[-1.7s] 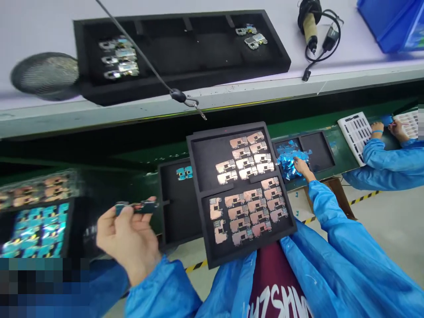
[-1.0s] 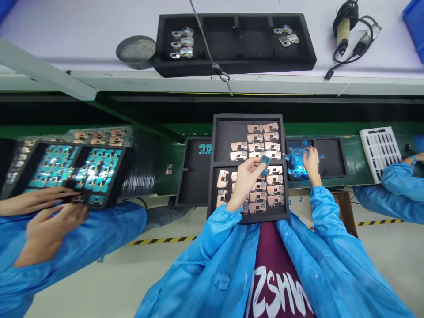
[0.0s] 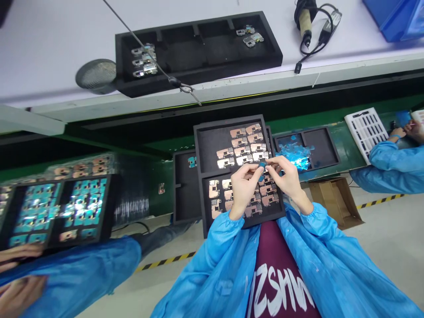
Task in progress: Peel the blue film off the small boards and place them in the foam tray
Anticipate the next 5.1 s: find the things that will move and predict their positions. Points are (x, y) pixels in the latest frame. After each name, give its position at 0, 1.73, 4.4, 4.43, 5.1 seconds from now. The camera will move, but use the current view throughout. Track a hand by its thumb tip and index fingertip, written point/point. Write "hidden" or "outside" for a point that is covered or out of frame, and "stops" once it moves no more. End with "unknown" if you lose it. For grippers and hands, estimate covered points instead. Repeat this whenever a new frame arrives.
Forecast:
small copper-faced board: (261, 166) (258, 168) (222, 140) stops
blue film piece: (262, 164) (295, 157) hidden hidden hidden
right hand: (269, 165)/(266, 166) (295, 157)/(294, 157) (258, 176)/(245, 170) (261, 174)/(250, 168) (204, 188)/(187, 178)

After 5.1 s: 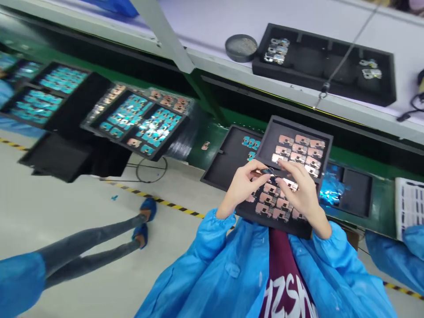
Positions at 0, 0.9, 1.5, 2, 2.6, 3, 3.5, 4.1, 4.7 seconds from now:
small copper-faced board: (268, 172) (297, 185) (295, 182) (284, 147) (288, 132) (287, 133) stops
small copper-faced board: hidden hidden hidden hidden hidden hidden hidden (246, 171) (260, 167)
blue film piece: (268, 172) (297, 189) (295, 192) (341, 192) (328, 190) (329, 190) (332, 189) hidden hidden
blue film piece: hidden hidden hidden hidden hidden hidden hidden (245, 171) (261, 167)
left hand: (269, 176)/(267, 173) (297, 188)/(301, 182) (296, 184)/(296, 178) (287, 147)/(284, 142) (287, 130)/(290, 131) (288, 131)/(289, 132) (285, 129)/(287, 127) (249, 168)/(244, 164) (254, 166)/(252, 162)
right hand: (281, 180)/(276, 165) (306, 183)/(301, 180) (305, 196)/(300, 194) (342, 190)/(341, 189) (330, 190)/(331, 189) (331, 189)/(332, 188) (334, 188)/(335, 187) (343, 185)/(345, 201) (279, 186)/(285, 175)

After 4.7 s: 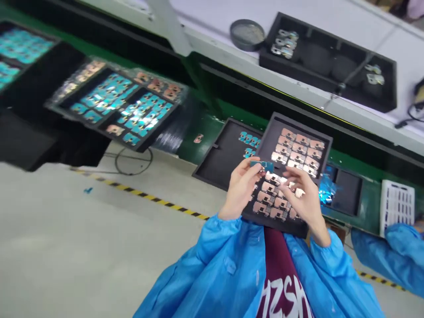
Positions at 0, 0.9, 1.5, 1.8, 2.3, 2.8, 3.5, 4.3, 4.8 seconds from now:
small copper-faced board: (262, 165) (303, 188) (282, 164) (269, 149) stops
small copper-faced board: hidden hidden hidden hidden hidden (245, 154) (255, 164) (299, 182) (296, 175)
blue film piece: (264, 165) (304, 194) (310, 203) (332, 191) (324, 190) hidden hidden hidden hidden
blue film piece: hidden hidden hidden hidden hidden (245, 153) (256, 164) (301, 186) (300, 185)
left hand: (258, 164)/(254, 160) (307, 193)/(306, 185) (285, 164)/(280, 159) (267, 148)/(269, 148) (261, 141)/(259, 141) (248, 155)/(246, 153) (260, 160)/(252, 163) (303, 185)/(299, 178) (297, 173)/(292, 172)
right hand: (283, 186)/(288, 175) (311, 188)/(307, 182) (315, 206)/(309, 202) (334, 191)/(332, 189) (326, 191)/(324, 191) (327, 184)/(326, 183) (276, 180)/(277, 172) (309, 180)/(304, 177) (310, 205)/(306, 203)

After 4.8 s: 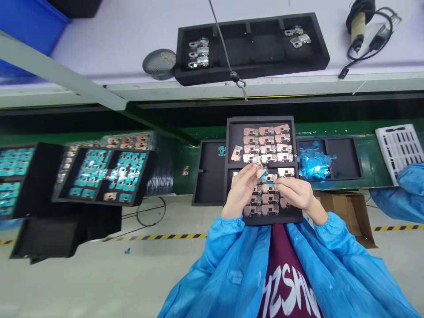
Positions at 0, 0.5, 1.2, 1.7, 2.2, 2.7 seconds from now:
small copper-faced board: (260, 168) (235, 135) stops
blue film piece: (264, 177) (317, 165) (321, 154) hidden hidden hidden
left hand: (258, 166)/(255, 166) (233, 134)/(235, 132) (240, 145)/(243, 145) (247, 180)/(252, 178) (249, 180)/(256, 177) (250, 180)/(256, 176)
right hand: (278, 192)/(272, 192) (318, 160)/(319, 163) (324, 153)/(321, 153) (266, 162)/(265, 159) (260, 170)/(258, 167) (265, 177)/(261, 176)

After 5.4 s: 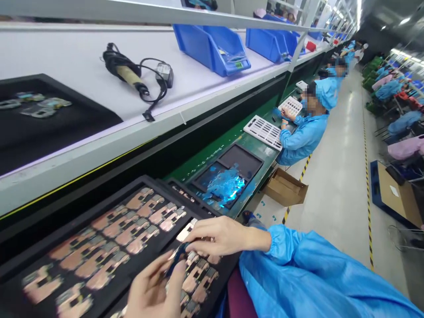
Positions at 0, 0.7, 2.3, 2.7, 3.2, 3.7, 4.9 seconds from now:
small copper-faced board: (178, 259) (177, 245) (141, 263) (147, 261) (148, 263) (147, 256) (147, 256)
blue film piece: (178, 259) (179, 251) (219, 207) (223, 203) (227, 194) (232, 181) hidden
left hand: (183, 256)/(169, 257) (178, 254)/(179, 246) (133, 262)/(135, 260) (139, 266)/(139, 262) (147, 258)/(148, 260) outside unknown
right hand: (183, 255)/(184, 251) (181, 236)/(173, 238) (220, 208)/(221, 209) (224, 205)/(223, 207) (226, 194)/(227, 194) (233, 179)/(233, 180) unknown

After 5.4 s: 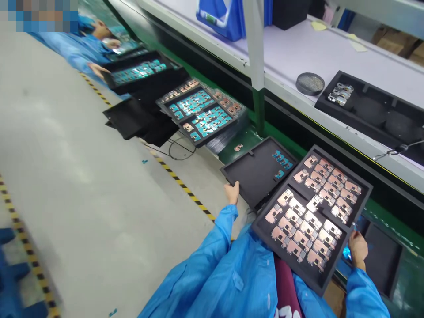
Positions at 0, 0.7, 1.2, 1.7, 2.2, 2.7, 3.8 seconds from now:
small board with blue film: (280, 175) (276, 163) (292, 172) (351, 217) (351, 221) (344, 216) (333, 239)
black foam tray: (260, 172) (250, 163) (243, 167) (309, 209) (311, 215) (317, 225) (339, 238)
left hand: (242, 175)/(239, 175) (226, 177)/(225, 176) (219, 199)/(215, 197) (273, 239)/(263, 222) (261, 226)/(254, 216) (349, 225)/(358, 220) (357, 259)/(348, 247)
right hand: (354, 229)/(349, 233) (375, 249)/(366, 258) (356, 245)/(351, 228) (340, 242)/(349, 226) (344, 251)/(355, 235) (348, 258)/(363, 244) (366, 259)/(356, 245)

